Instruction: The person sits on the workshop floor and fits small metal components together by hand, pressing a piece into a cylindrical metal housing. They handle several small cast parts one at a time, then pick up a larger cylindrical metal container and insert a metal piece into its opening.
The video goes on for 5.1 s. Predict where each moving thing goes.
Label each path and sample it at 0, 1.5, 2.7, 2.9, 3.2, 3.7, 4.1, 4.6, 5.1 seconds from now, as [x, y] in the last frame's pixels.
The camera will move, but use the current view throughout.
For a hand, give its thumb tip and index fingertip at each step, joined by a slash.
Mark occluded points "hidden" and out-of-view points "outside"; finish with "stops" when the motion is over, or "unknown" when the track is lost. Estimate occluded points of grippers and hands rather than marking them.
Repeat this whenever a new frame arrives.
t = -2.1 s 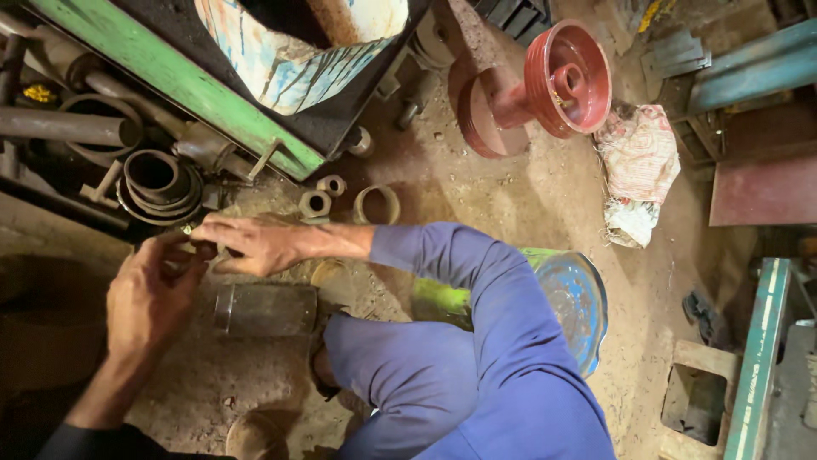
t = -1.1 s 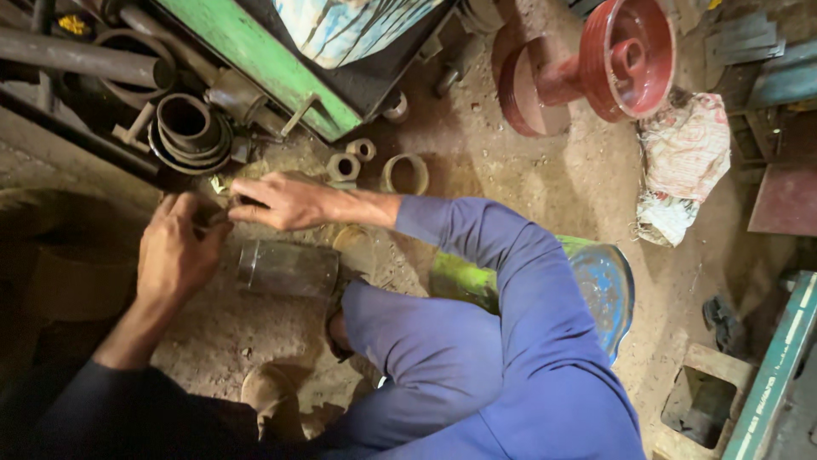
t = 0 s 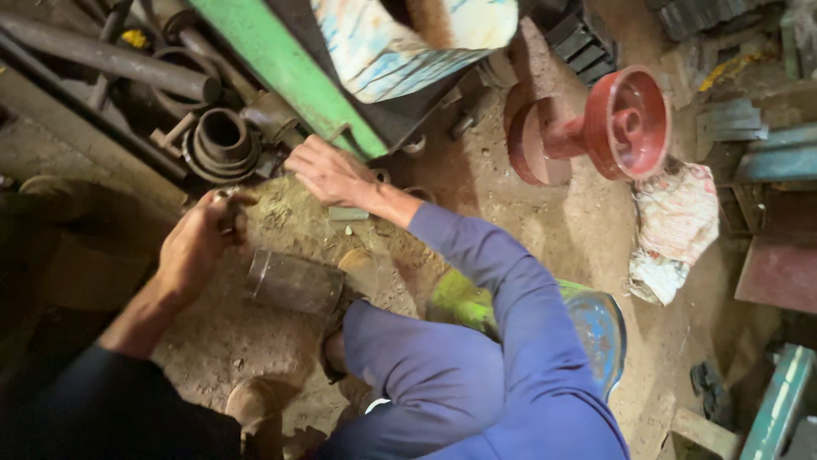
left hand: [216, 201]/[247, 200] [219, 186]/[245, 207] [237, 193]/[246, 206] [218, 187]/[244, 207] [230, 192]/[252, 209] [223, 190]/[257, 211] [225, 190]/[261, 214] [215, 195]/[240, 212] [238, 202]/[237, 217]

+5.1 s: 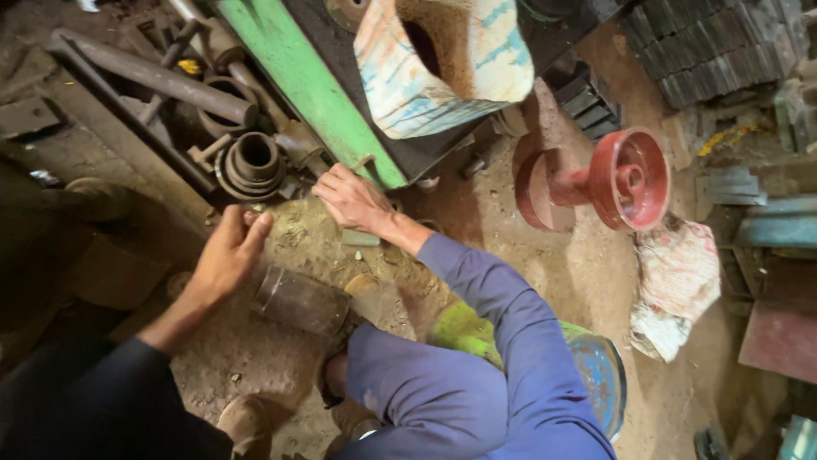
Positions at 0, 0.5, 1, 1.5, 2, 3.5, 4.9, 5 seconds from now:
small dark metal fitting: hidden hidden [281, 222] [280, 216] hidden [274, 216] [292, 217] [298, 217]
left hand: [262, 216]/[258, 230] [283, 224]/[272, 219] [274, 237]/[263, 218] [248, 219]/[252, 230] [246, 216]/[243, 212] [264, 224]/[258, 214] [278, 223]/[272, 207] [272, 220]/[272, 215]
right hand: [324, 199]/[317, 192] [325, 199]/[318, 190] [275, 233]/[269, 213] [271, 226]/[266, 204] [251, 214]/[247, 211] [281, 220]/[277, 214] [295, 228]/[293, 209] [294, 229]/[292, 209]

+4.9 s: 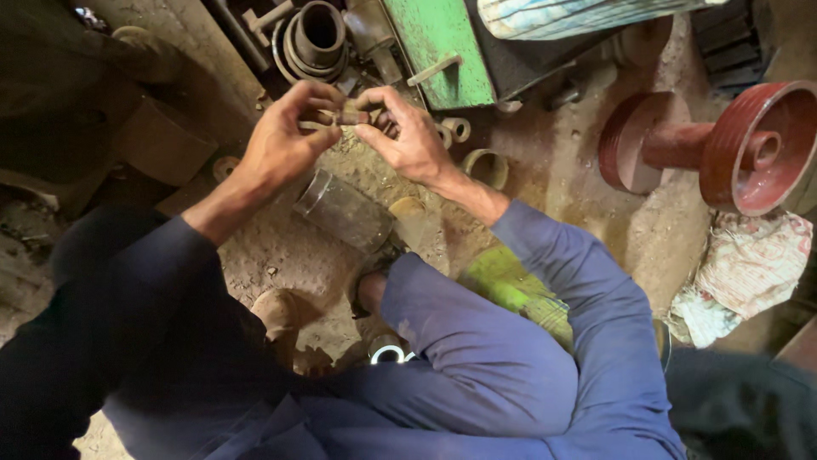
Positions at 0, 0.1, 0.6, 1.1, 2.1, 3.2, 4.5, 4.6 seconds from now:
small dark metal fitting: [357, 118] [363, 119] [356, 120] [357, 120] [357, 109] [358, 112] [376, 94] hidden
thin pale sealing thread: [327, 115] [328, 130] [323, 147] [338, 125] [340, 110] [340, 112] hidden hidden
left hand: [341, 122]/[337, 101] [334, 116]/[334, 110] [331, 109]/[336, 120] [340, 113]/[343, 124] [343, 109]/[334, 90] [343, 109]/[349, 110] [329, 106]/[318, 119] [332, 108]/[318, 110]
right hand: [358, 132]/[359, 107] [357, 132]/[358, 108] [354, 132]/[357, 111] [358, 133]/[362, 109] [361, 119]/[362, 99] [357, 122]/[357, 103] [364, 103]/[359, 79] [387, 122]/[380, 114]

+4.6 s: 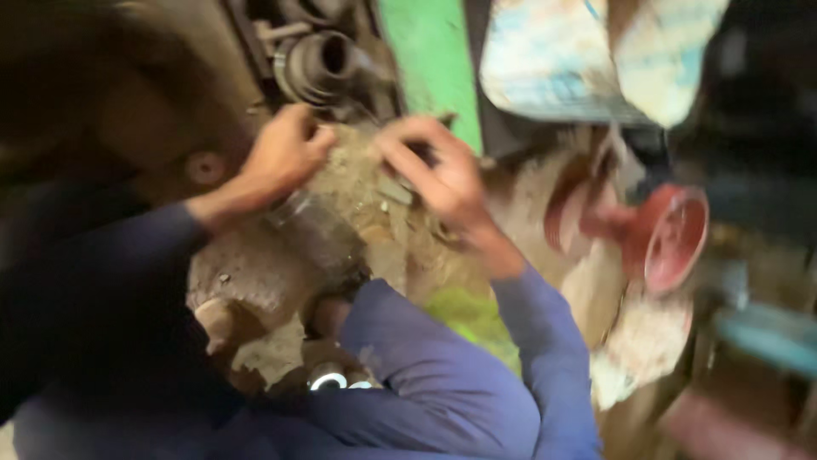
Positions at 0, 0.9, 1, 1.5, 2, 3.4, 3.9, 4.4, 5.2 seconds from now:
small dark metal fitting: hidden hidden hidden [376, 123] [395, 163] [421, 128] [423, 121] [419, 138] [423, 129]
thin pale sealing thread: hidden hidden hidden [360, 131] [335, 143] hidden hidden hidden hidden
left hand: [330, 129]/[313, 128] [350, 114]/[338, 107] [345, 121]/[342, 121] [355, 145]/[362, 106] [343, 151]/[332, 136] [320, 223]/[318, 192] [297, 204]/[301, 173] [299, 208]/[306, 179] [320, 221]/[311, 190]
right hand: [396, 156]/[391, 148] [643, 277]/[642, 253] [465, 95]/[462, 81] [389, 138]/[381, 94] [400, 166]/[398, 160] [413, 129]/[415, 127] [413, 112]/[414, 100] [407, 129]/[398, 128] [433, 130]/[428, 120]

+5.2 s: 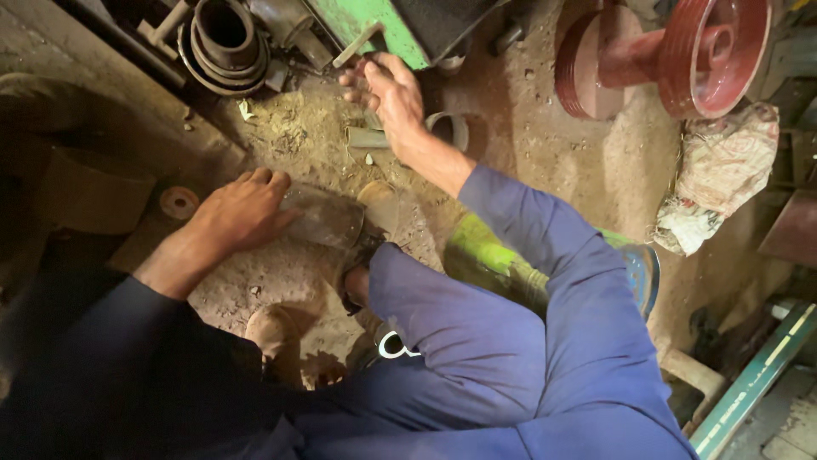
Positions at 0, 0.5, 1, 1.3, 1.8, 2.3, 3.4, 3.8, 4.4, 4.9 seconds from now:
left hand: [300, 214]/[280, 186] [299, 215]/[279, 184] [299, 216]/[278, 185] [304, 213]/[281, 184] [307, 216]/[288, 182] [313, 216]/[290, 184] [298, 206]/[284, 181] [288, 201]/[276, 177] stops
right hand: [371, 63]/[363, 53] [362, 57]/[357, 68] [363, 70]/[356, 78] [371, 63]/[350, 74] [365, 70]/[362, 72] [372, 58]/[362, 82] [354, 66]/[362, 82] [360, 48]/[348, 80] [343, 46]/[341, 48] [333, 63]/[349, 76]

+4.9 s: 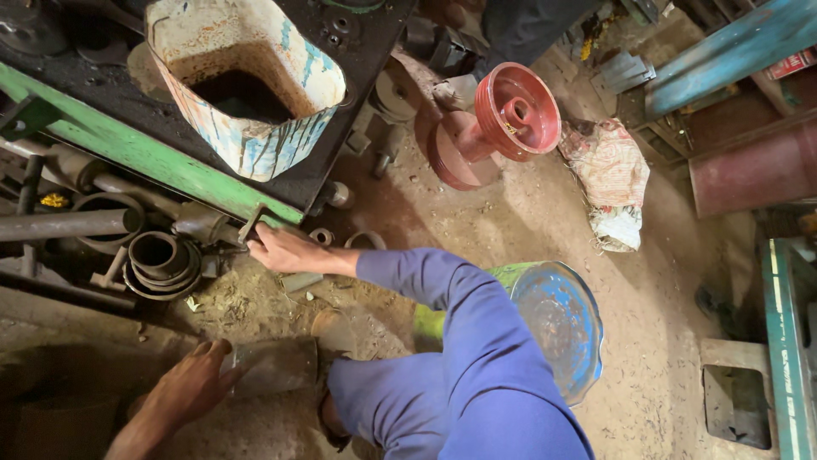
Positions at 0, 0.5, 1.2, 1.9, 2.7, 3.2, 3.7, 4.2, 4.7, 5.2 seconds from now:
right hand: [241, 242]/[258, 245] [242, 250]/[261, 263] [236, 252]/[256, 265] [251, 250]/[248, 247] [224, 255]/[238, 271] [233, 263]/[241, 271] [246, 240]/[243, 247] [260, 253]/[258, 221] [262, 268]/[252, 230] [259, 265]/[249, 234]

